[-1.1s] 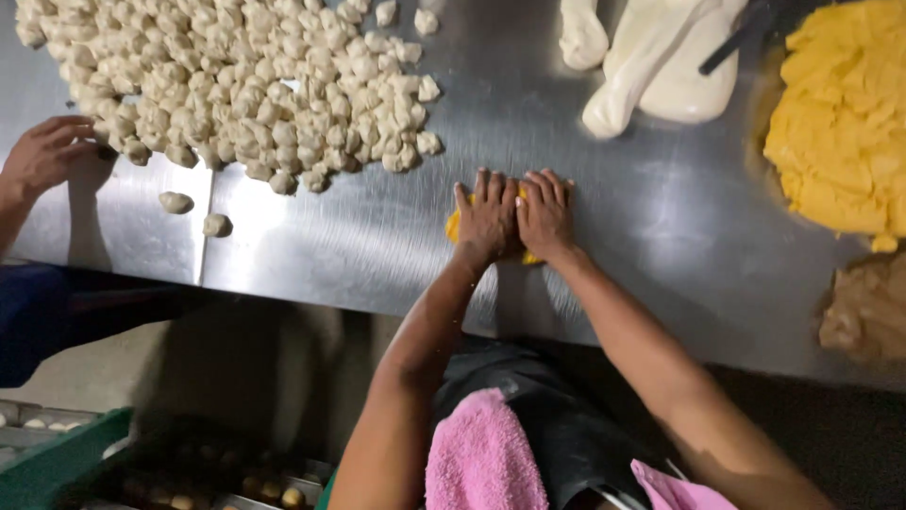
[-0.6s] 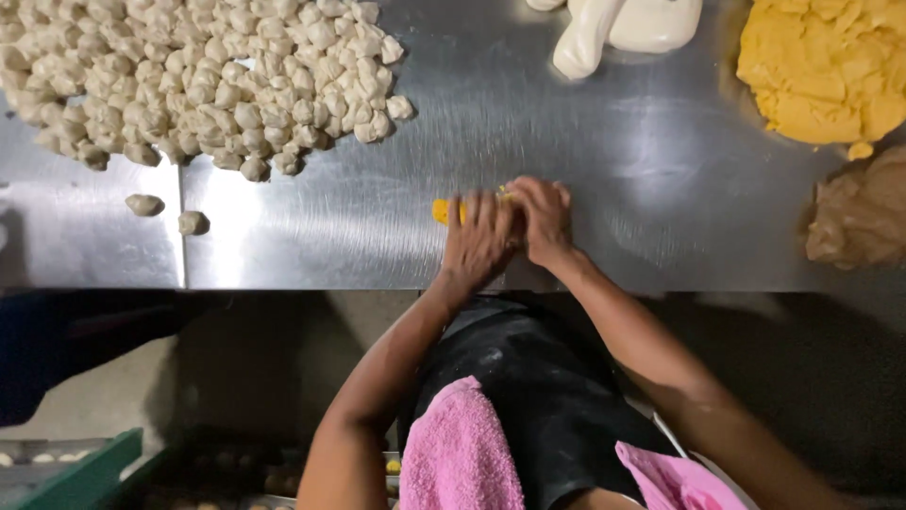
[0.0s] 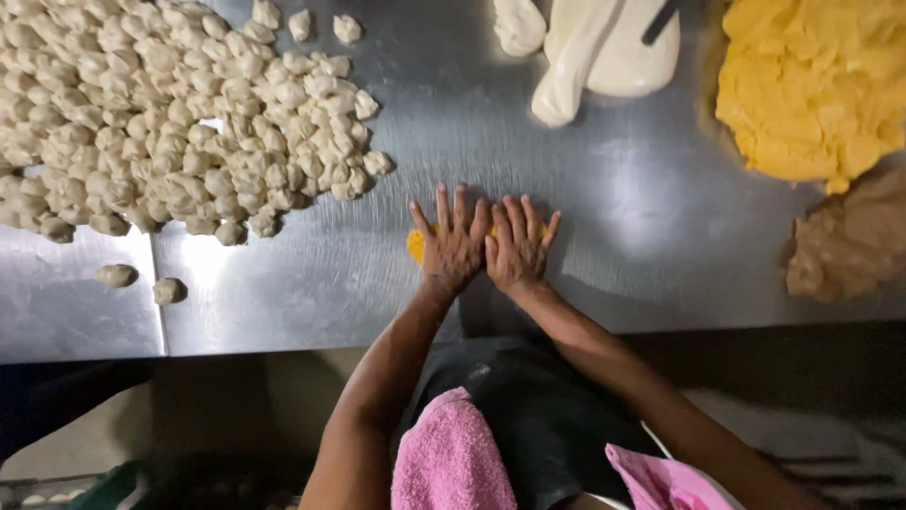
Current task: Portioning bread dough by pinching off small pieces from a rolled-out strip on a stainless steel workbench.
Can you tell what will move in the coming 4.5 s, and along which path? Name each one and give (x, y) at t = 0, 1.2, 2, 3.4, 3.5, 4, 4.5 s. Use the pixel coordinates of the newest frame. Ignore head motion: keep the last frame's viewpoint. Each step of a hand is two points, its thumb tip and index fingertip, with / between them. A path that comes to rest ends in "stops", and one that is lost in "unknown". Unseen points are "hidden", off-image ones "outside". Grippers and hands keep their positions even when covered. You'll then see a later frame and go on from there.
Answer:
yellow dough roll: (481, 238) (468, 214) (481, 194) (505, 288) (512, 296) (482, 298) (516, 285)
left hand: (483, 234)/(479, 203) (479, 226)/(481, 199) (494, 236)/(487, 179) (470, 323)/(487, 274) (500, 321)/(514, 270) (509, 309)/(517, 285) (516, 323)/(527, 288)
right hand: (488, 236)/(498, 208) (487, 225)/(501, 208) (512, 217)/(511, 188) (545, 307)/(541, 278) (562, 316)/(552, 282) (531, 312)/(529, 296) (511, 346)/(560, 304)

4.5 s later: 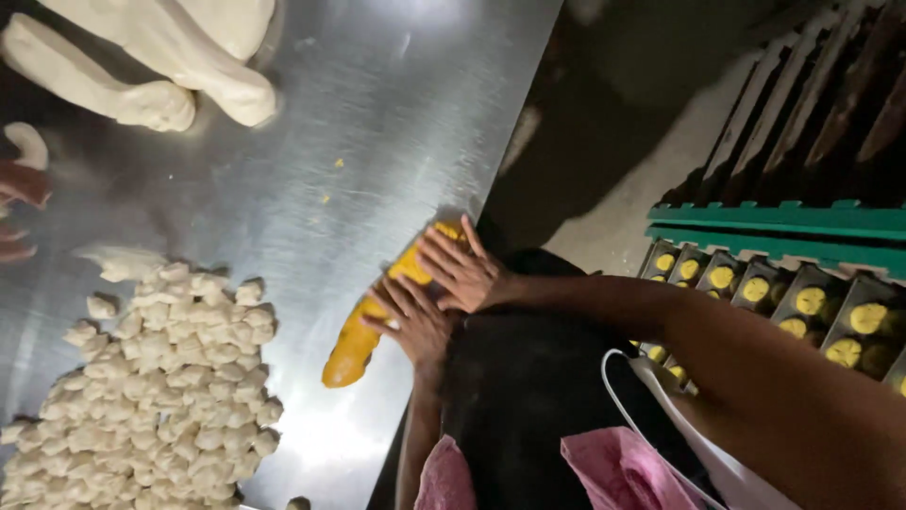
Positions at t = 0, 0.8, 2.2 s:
yellow dough roll: (391, 290) (409, 272) (377, 324)
left hand: (434, 296)/(400, 280) (420, 320)/(354, 291) (421, 265)/(373, 268)
right hand: (442, 318)/(420, 263) (465, 261)/(434, 217) (390, 235)/(346, 226)

